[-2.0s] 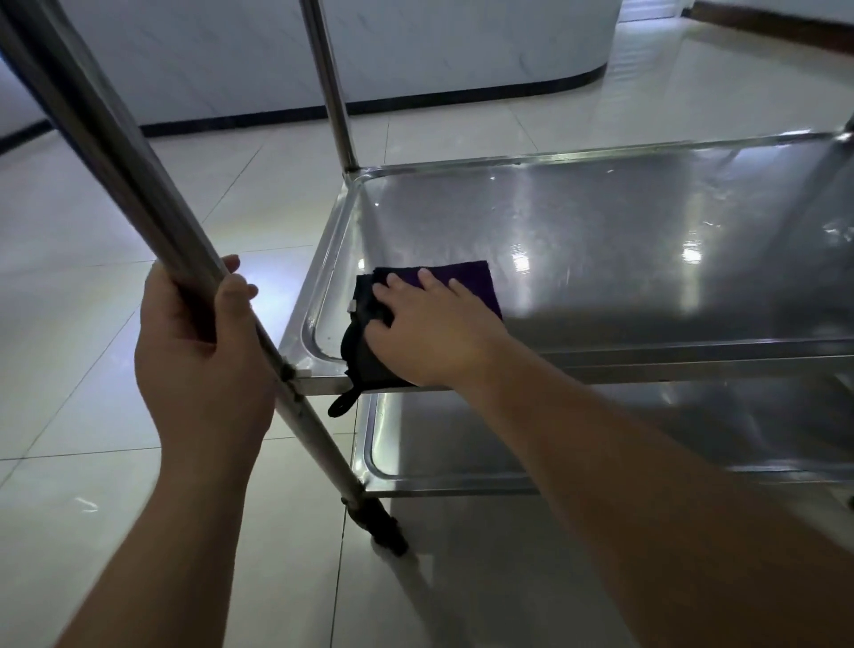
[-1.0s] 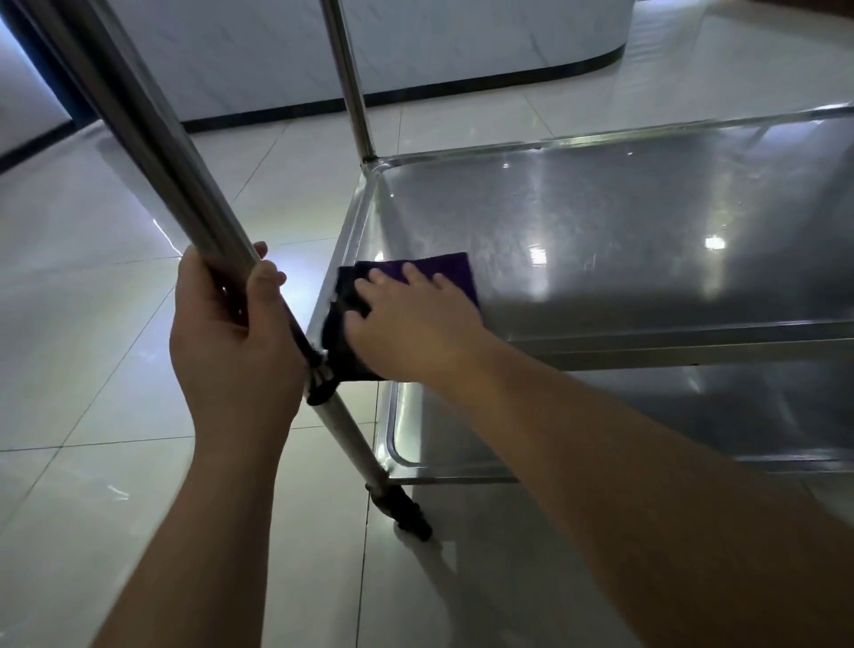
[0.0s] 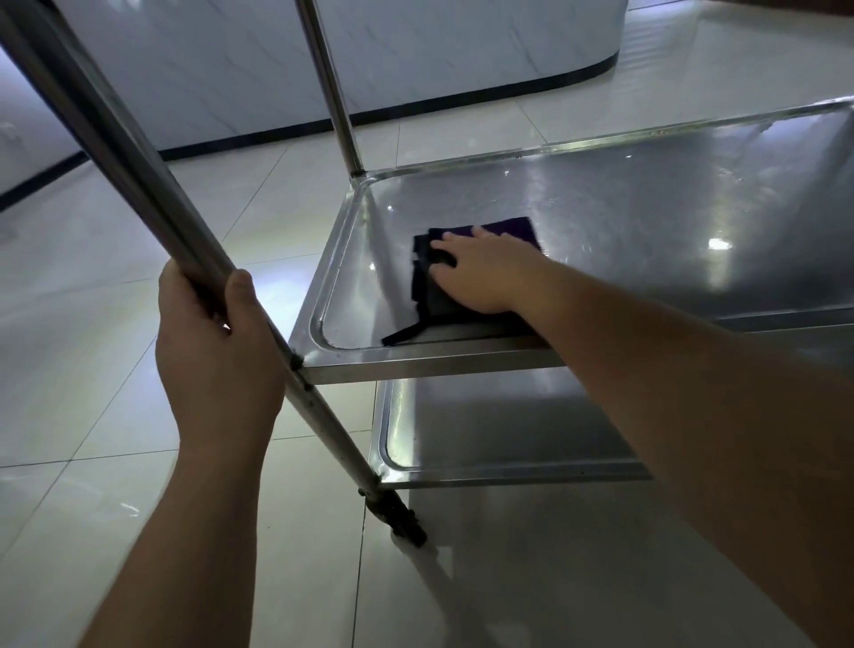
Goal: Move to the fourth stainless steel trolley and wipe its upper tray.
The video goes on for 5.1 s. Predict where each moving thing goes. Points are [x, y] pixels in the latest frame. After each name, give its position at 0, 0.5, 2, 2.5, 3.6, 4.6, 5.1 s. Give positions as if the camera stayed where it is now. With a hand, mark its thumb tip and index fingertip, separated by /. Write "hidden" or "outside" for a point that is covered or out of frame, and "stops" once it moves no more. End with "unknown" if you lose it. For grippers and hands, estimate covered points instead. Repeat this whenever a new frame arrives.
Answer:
dark purple rag: [476, 274] [542, 265] [661, 238] outside outside outside outside
left hand: [232, 275]/[229, 267] [483, 325]/[459, 277] [632, 263]/[619, 287] [642, 265]/[629, 287] [643, 276]/[622, 290] [642, 273]/[629, 294] [635, 272]/[620, 296]
right hand: [430, 263]/[429, 237] [511, 249]/[508, 225] [624, 235]/[599, 223] outside outside outside outside

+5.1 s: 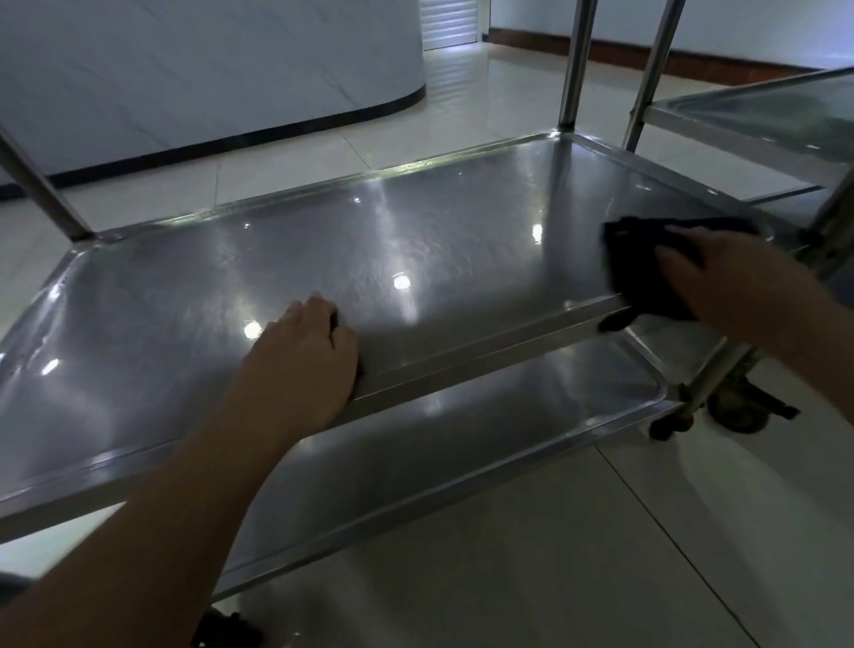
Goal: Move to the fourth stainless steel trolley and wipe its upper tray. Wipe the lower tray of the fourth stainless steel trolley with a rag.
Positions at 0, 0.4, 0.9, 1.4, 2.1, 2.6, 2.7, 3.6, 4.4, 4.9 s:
dark purple rag: [678, 265] [475, 344] [428, 363] [208, 422] [409, 350] [215, 495] hidden hidden hidden outside
left hand: [341, 320]/[339, 345] [342, 319]/[342, 332] [120, 411]/[147, 400] [98, 413]/[133, 404] [108, 427]/[126, 399] outside unknown
right hand: [657, 251]/[660, 251] [441, 356]/[443, 327] [388, 377]/[397, 340] [164, 524]/[178, 415] [407, 428]/[379, 337] [48, 499]/[147, 500] unknown

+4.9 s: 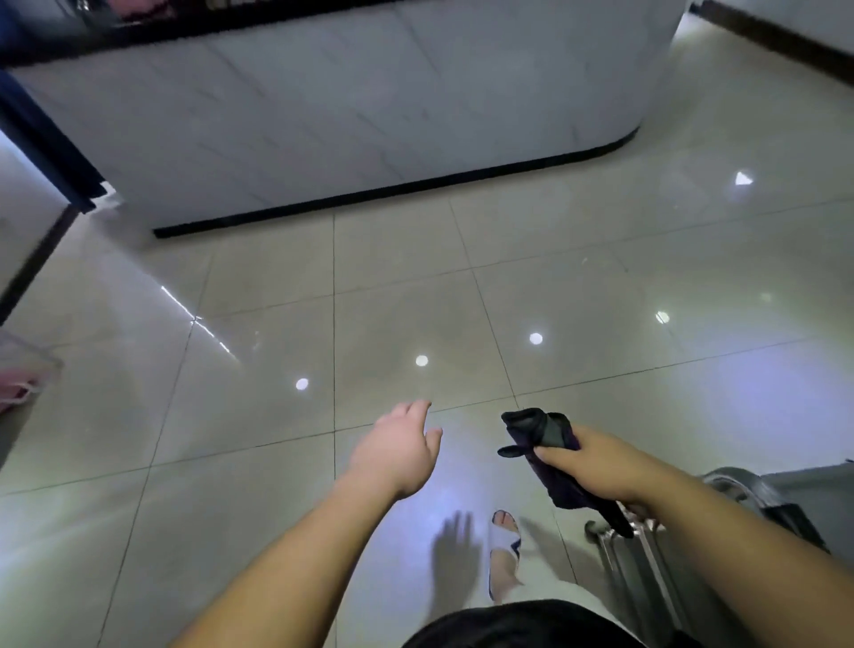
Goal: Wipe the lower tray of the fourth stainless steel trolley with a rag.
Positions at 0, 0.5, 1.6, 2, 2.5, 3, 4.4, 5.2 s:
dark purple rag: [560, 462] [596, 261] outside outside outside outside outside outside
left hand: [434, 422]/[426, 399] [497, 250]/[489, 243] [800, 154]/[808, 158] outside outside outside outside outside
right hand: [542, 452]/[549, 465] [577, 256]/[575, 263] outside outside outside outside outside outside

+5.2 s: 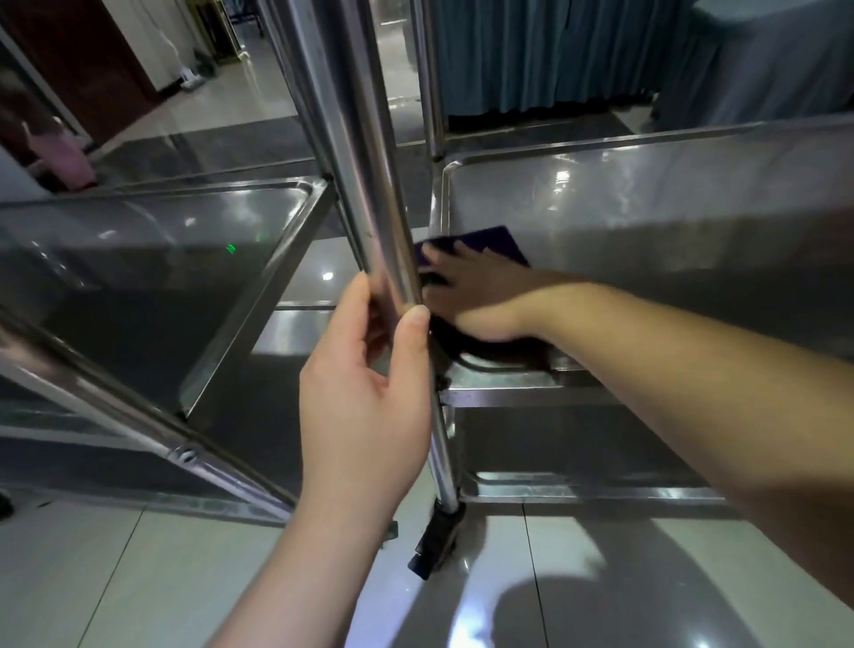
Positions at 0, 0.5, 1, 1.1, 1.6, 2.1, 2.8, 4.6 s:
dark purple rag: [476, 291] [710, 305] [472, 314] [543, 322] [544, 234] [756, 323] [532, 298] [808, 213]
left hand: [412, 312]/[421, 296] [415, 309]/[423, 285] [412, 311]/[418, 282] [413, 312]/[421, 288] [411, 310]/[417, 300] [413, 307]/[417, 283] [418, 310]/[407, 319] [620, 315]/[614, 302]
right hand: [418, 289]/[401, 272] [633, 300]/[634, 256] [434, 321]/[408, 293] [528, 333]/[484, 297] [517, 236]/[500, 230] [707, 324]/[666, 285] [485, 305]/[469, 272] [746, 219]/[727, 217]

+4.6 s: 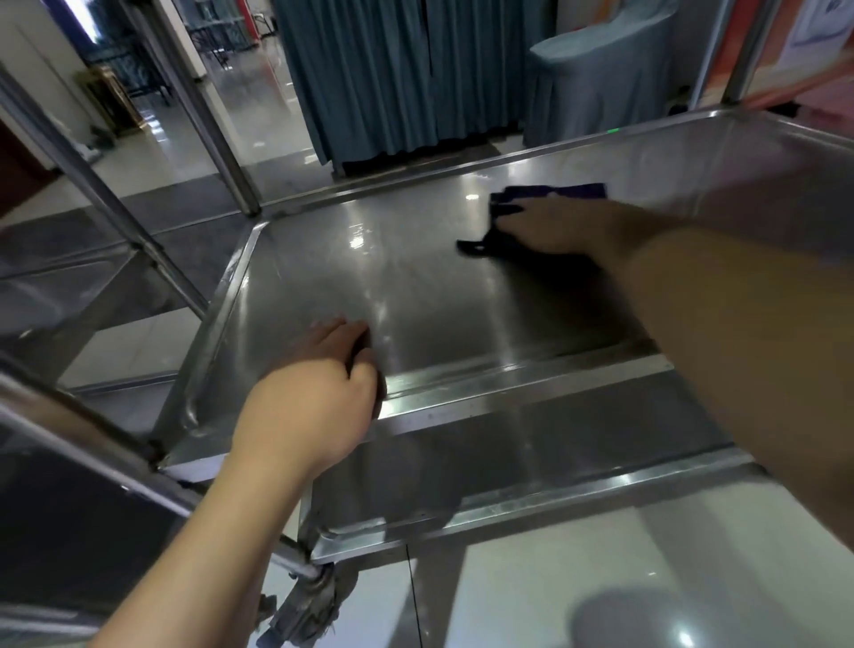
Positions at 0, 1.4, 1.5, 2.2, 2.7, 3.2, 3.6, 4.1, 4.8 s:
dark purple rag: [547, 224] [785, 252] [787, 255] [790, 229] [571, 230] [836, 189] [735, 272] outside [818, 182]
left hand: [359, 348]/[367, 335] [365, 354]/[373, 331] [363, 350]/[366, 337] [565, 303]/[542, 308] [546, 305]/[524, 272] [559, 302]/[531, 275] [551, 310]/[527, 284] [566, 308]/[530, 279] [575, 309]/[533, 277]
right hand: [497, 236]/[494, 236] [731, 240]/[733, 225] [725, 240]/[732, 224] [735, 215]/[721, 203] [541, 241]/[525, 220] [786, 177]/[780, 178] [708, 290]/[655, 254] [850, 173]/outside [757, 172]/[769, 154]

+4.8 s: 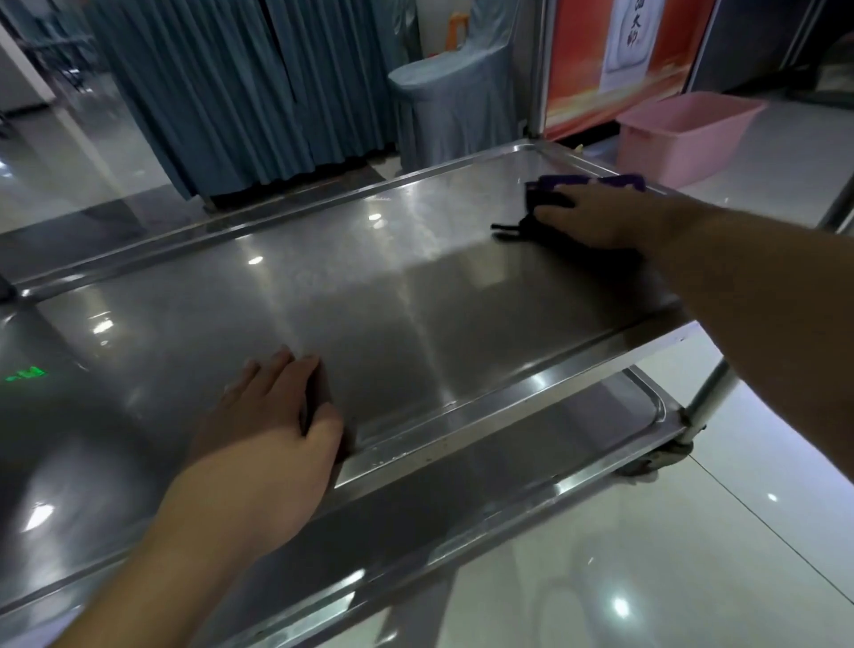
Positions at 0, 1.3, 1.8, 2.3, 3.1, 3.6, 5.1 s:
dark purple rag: [587, 218] [351, 451] [48, 601] outside outside outside [137, 588]
left hand: [324, 404]/[313, 353] [164, 505]/[196, 429] outside outside outside outside outside
right hand: [534, 213]/[550, 191] [286, 488]/[314, 435] outside/[15, 572] outside outside outside [72, 637]/[81, 592]

